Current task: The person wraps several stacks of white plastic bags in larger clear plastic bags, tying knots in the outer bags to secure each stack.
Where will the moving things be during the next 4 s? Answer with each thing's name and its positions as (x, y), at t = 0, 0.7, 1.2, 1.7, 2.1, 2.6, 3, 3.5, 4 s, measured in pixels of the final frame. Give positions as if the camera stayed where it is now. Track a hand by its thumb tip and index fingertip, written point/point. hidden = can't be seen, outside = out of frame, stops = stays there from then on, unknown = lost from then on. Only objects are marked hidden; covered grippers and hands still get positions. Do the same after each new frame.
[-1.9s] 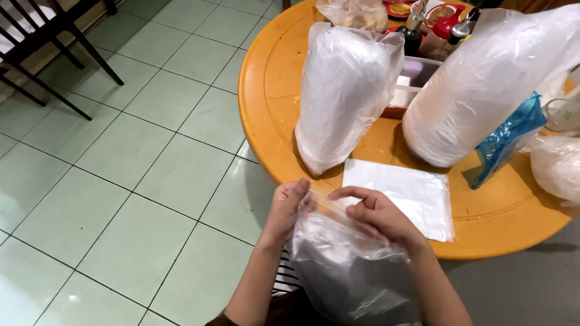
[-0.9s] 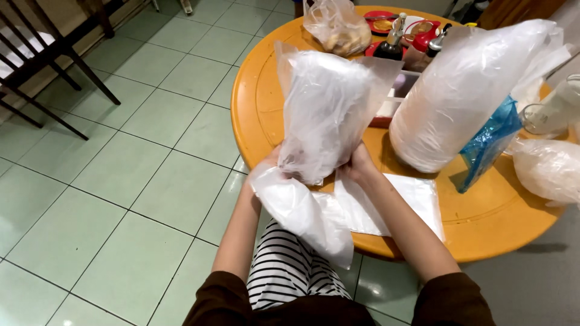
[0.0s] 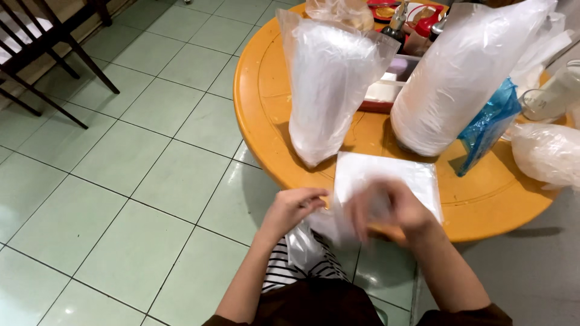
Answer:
bunch of clear plastic bags: (310, 240) (357, 247) (341, 249) (332, 260) (320, 239) (326, 237) (297, 195) (298, 200) (322, 195)
upright stack of white plastic bags: (331, 89) (331, 89) (331, 89) (331, 89) (331, 89) (331, 89) (331, 89) (332, 93) (320, 82)
left hand: (321, 203)/(325, 196) (333, 211)/(334, 199) (329, 208)/(324, 200) (339, 223)/(340, 220) (318, 200)/(312, 192) (326, 215)/(321, 214) (283, 78)/(299, 95) (294, 94)/(313, 99) (283, 135)/(271, 128)
right hand: (401, 220)/(368, 207) (371, 215)/(344, 169) (325, 211)/(314, 196) (325, 233)/(315, 215) (338, 200)/(347, 202) (359, 186)/(353, 199) (390, 154)/(370, 146) (371, 95)/(346, 107) (336, 146)/(353, 114)

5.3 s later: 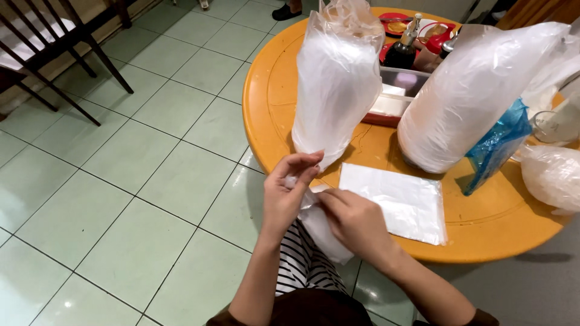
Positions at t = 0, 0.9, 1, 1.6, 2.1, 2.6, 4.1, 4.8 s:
bunch of clear plastic bags: (322, 226) (340, 231) (340, 231) (340, 230) (321, 238) (328, 173) (313, 225) (293, 196)
left hand: (317, 168)/(314, 159) (324, 185)/(311, 201) (323, 184)/(300, 200) (319, 171)/(323, 181) (293, 142)/(293, 173) (327, 114)/(324, 96) (313, 172)/(309, 183) (314, 98)/(326, 106)
right hand: (317, 207)/(316, 192) (339, 173)/(334, 181) (335, 172)/(331, 177) (342, 160)/(336, 176) (351, 185)/(348, 182) (405, 64)/(415, 45) (336, 151)/(330, 155) (377, 89)/(363, 100)

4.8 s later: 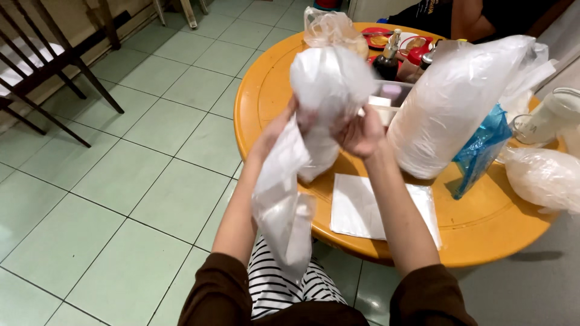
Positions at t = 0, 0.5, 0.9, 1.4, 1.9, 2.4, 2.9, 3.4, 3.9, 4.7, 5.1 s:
bunch of clear plastic bags: (283, 199) (288, 216) (304, 215) (304, 200) (298, 199) (301, 208) (308, 209) (317, 206) (317, 208) (308, 190) (310, 200)
upright stack of white plastic bags: (326, 104) (318, 85) stops
left hand: (297, 103)/(311, 111) (288, 149)/(269, 126) (293, 165)/(288, 146) (282, 141)/(285, 157) (285, 141)/(282, 139) (283, 151)/(272, 157) (275, 146)/(283, 158) (281, 144)/(286, 164) (281, 138)/(285, 153) (320, 96)/(320, 84) (320, 125)/(324, 127)
right hand: (357, 93)/(345, 104) (310, 173)/(318, 144) (302, 163)/(299, 161) (304, 131)/(300, 134) (284, 148)/(287, 147) (291, 152)/(296, 150) (289, 154)/(290, 155) (299, 140)/(298, 143) (305, 136)/(303, 138) (463, 93)/(464, 89) (525, 120)/(508, 100)

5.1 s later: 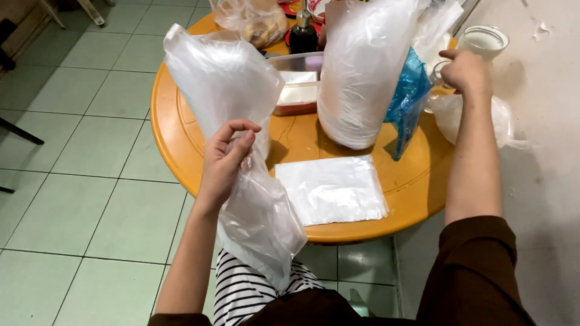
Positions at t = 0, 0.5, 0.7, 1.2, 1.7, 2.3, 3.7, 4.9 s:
bunch of clear plastic bags: (261, 217) (267, 238) (288, 257) (290, 208) (239, 200) (245, 244) (245, 240) (208, 189)
upright stack of white plastic bags: (228, 89) (228, 89) (228, 89) (228, 89) (239, 100) (247, 108) (220, 138) (220, 138)
left hand: (251, 132)/(257, 133) (256, 161)/(260, 158) (283, 173)/(279, 164) (258, 161)/(264, 164) (177, 90)/(191, 104) (244, 167)/(219, 144) (225, 190)/(216, 178) (172, 68)/(169, 49)
right hand: (459, 72)/(440, 54) (409, 117)/(397, 93) (305, 215)/(293, 154) (274, 137)/(271, 141) (296, 77)/(295, 82) (279, 129)/(289, 115) (227, 193)/(222, 174) (291, 61)/(281, 53)

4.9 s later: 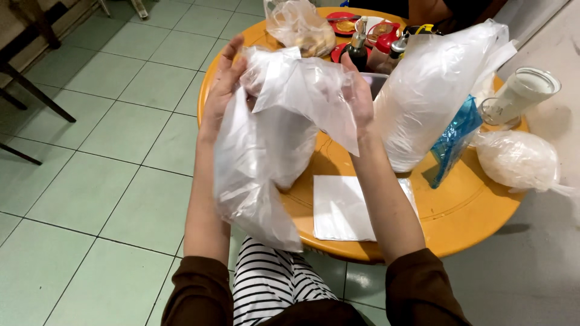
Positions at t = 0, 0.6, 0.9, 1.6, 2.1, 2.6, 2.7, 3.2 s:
bunch of clear plastic bags: (249, 177) (251, 153) (250, 166) (263, 214) (292, 224) (295, 217) (294, 216) (288, 212)
upright stack of white plastic bags: (288, 131) (288, 131) (284, 107) (282, 107) stops
left hand: (242, 58)/(239, 40) (253, 44)/(259, 29) (262, 76)/(265, 60) (252, 131)/(252, 129) (261, 160)/(250, 156) (279, 152)/(278, 151) (272, 149)/(273, 157) (278, 153)/(270, 136)
right hand: (347, 66)/(337, 58) (335, 52)/(311, 49) (322, 80)/(303, 92) (302, 141)/(305, 129) (294, 182)/(297, 156) (289, 143)/(298, 154) (285, 141)/(291, 149) (291, 137)/(292, 148)

